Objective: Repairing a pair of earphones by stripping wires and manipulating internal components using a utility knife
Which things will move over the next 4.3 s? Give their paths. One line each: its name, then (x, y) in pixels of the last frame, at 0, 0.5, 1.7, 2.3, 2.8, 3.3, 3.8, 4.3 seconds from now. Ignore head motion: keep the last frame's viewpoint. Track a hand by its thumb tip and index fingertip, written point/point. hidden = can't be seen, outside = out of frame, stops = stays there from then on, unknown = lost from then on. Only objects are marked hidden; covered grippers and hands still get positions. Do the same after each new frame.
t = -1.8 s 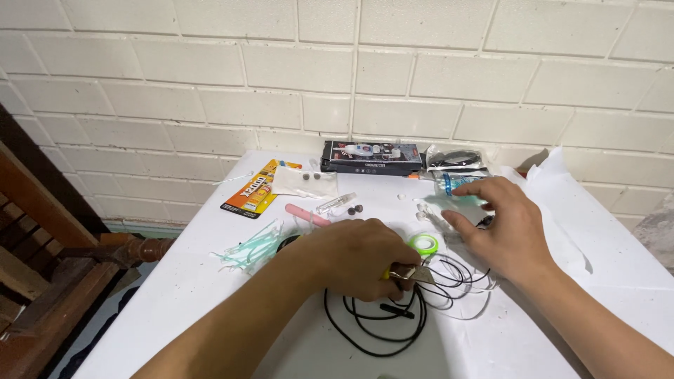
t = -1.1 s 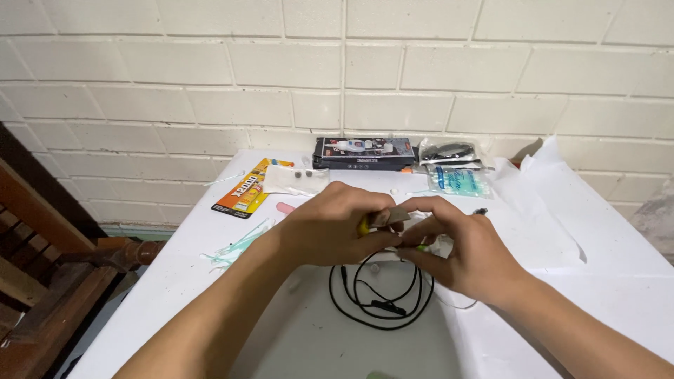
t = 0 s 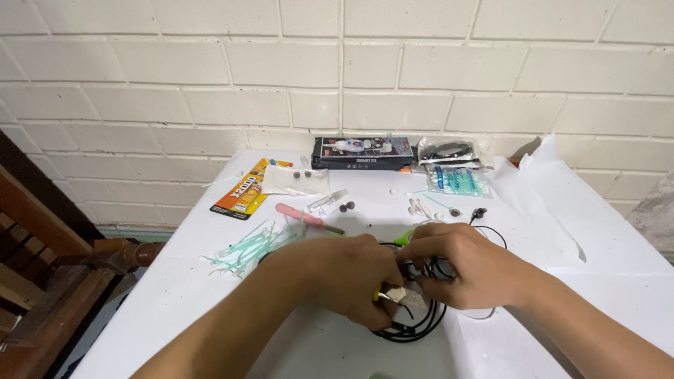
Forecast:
yellow and black utility knife: (363, 287) (355, 286) (320, 234) (324, 231) (331, 217) (341, 218) (350, 224) (356, 228)
white earphones: (427, 212) (427, 212) (422, 215) (419, 239) (421, 224) (431, 236) (432, 235) (439, 233)
black earphones with coiled cable: (416, 295) (411, 282) (388, 284) stops
left hand: (384, 316)/(369, 310) (387, 322)/(391, 321) (361, 225)/(363, 230) (368, 216)/(362, 223) (389, 202)/(369, 206) (426, 234)/(393, 204) (438, 236)/(391, 218) (436, 229)/(396, 223)
right hand: (423, 283)/(399, 270) (418, 262)/(407, 242) (422, 218)/(413, 205) (402, 246)/(397, 238) (421, 213)/(415, 204) (427, 235)/(422, 220) (441, 235)/(428, 218) (441, 235)/(430, 217)

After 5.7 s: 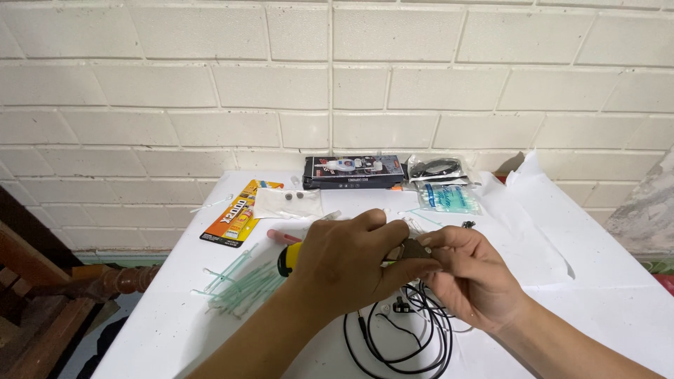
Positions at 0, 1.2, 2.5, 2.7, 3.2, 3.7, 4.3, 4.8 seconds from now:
yellow and black utility knife: (350, 255) (356, 258) (361, 272) (359, 262) (354, 258) (353, 258) (351, 254) (345, 248)
white earphones: (430, 255) (440, 289) (442, 296) (439, 286) (431, 274) (428, 272) (424, 269) (417, 254)
left hand: (433, 263)/(391, 248) (435, 289)/(416, 256) (436, 292)/(412, 273) (432, 280)/(403, 257) (427, 273)/(397, 250) (426, 270)/(398, 250) (419, 261)/(397, 252) (417, 244)/(394, 240)
right hand: (437, 260)/(420, 241) (439, 300)/(425, 248) (442, 291)/(434, 267) (435, 284)/(434, 256) (431, 281)/(424, 235) (430, 274)/(414, 228) (427, 267)/(413, 221) (420, 252)/(414, 202)

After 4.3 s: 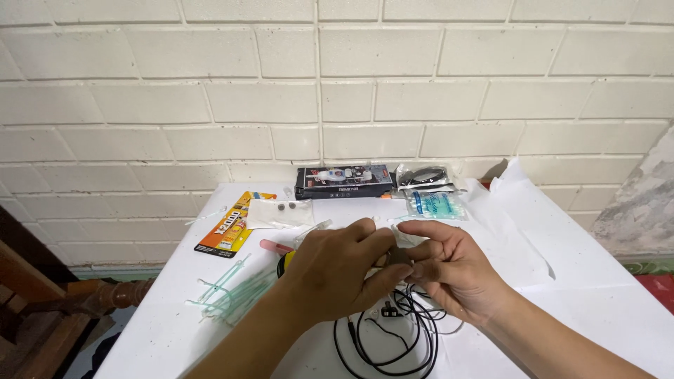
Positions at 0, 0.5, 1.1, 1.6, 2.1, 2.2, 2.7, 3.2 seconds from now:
yellow and black utility knife: (339, 261) (333, 255) (312, 242) (254, 185) (287, 208) (295, 214) (320, 263) (330, 272)
white earphones: (410, 274) (404, 260) (395, 256) (429, 239) (418, 244) (418, 236) (390, 282) (390, 288)
left hand: (403, 265)/(383, 257) (400, 249)/(380, 247) (378, 243)/(360, 229) (269, 181)/(263, 163) (309, 206)/(318, 184) (319, 214)/(326, 188) (378, 283)/(356, 258) (386, 295)/(367, 273)
right hand: (413, 272)/(399, 228) (406, 258)/(400, 210) (402, 250)/(398, 210) (429, 229)/(431, 212) (414, 238)/(417, 219) (415, 230)/(419, 213) (397, 280)/(392, 236) (394, 291)/(383, 244)

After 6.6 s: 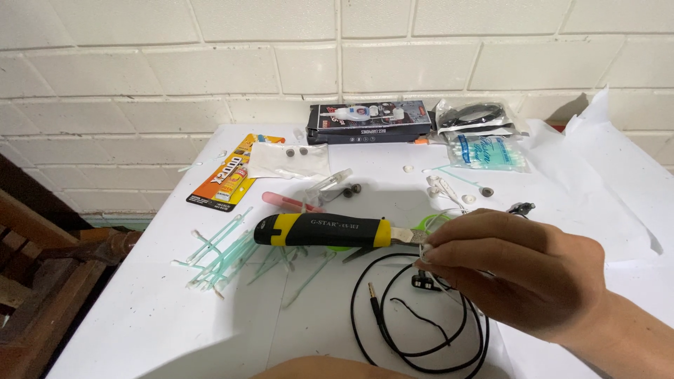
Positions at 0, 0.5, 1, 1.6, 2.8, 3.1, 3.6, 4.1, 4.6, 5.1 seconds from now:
yellow and black utility knife: (332, 231) (332, 231) (332, 231) (347, 215) (351, 221) (351, 223) (352, 228) stops
white earphones: (425, 258) (430, 240) (437, 211) (452, 203) (458, 249) stops
right hand: (429, 266)/(430, 261) (442, 230)/(439, 219) (457, 204)/(453, 192) (463, 196)/(462, 179) (448, 240)/(446, 233) (449, 255)/(460, 240) (452, 255)/(461, 238) (454, 254)/(463, 245) (454, 260)/(461, 247) (458, 258)/(463, 242)

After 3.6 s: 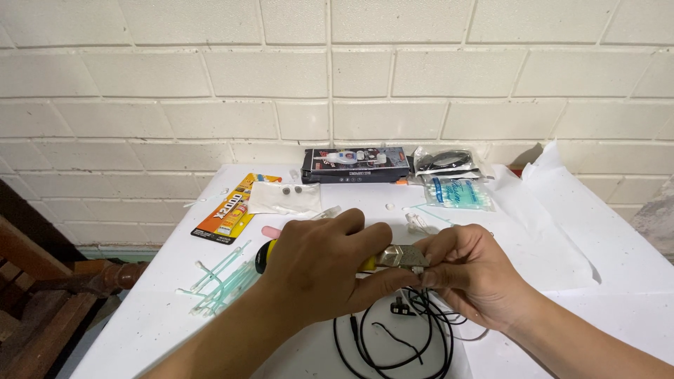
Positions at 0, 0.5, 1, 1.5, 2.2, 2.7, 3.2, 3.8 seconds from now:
yellow and black utility knife: (339, 257) (341, 260) (340, 261) (340, 260) (338, 255) (318, 244) (284, 238) (276, 252)
white earphones: (418, 275) (421, 276) (420, 277) (420, 277) (413, 275) (410, 250) (426, 243) (457, 270)
left hand: (412, 276)/(370, 253) (413, 276)/(373, 257) (414, 278)/(375, 256) (411, 276)/(371, 255) (407, 267)/(366, 249) (385, 241)/(348, 235) (343, 228)/(320, 220) (316, 303)/(314, 289)
right hand: (424, 282)/(431, 266) (425, 281)/(432, 273) (425, 285)/(431, 274) (429, 284)/(432, 271) (421, 276)/(424, 266) (424, 249)/(425, 227) (434, 222)/(429, 208) (555, 180)/(549, 181)

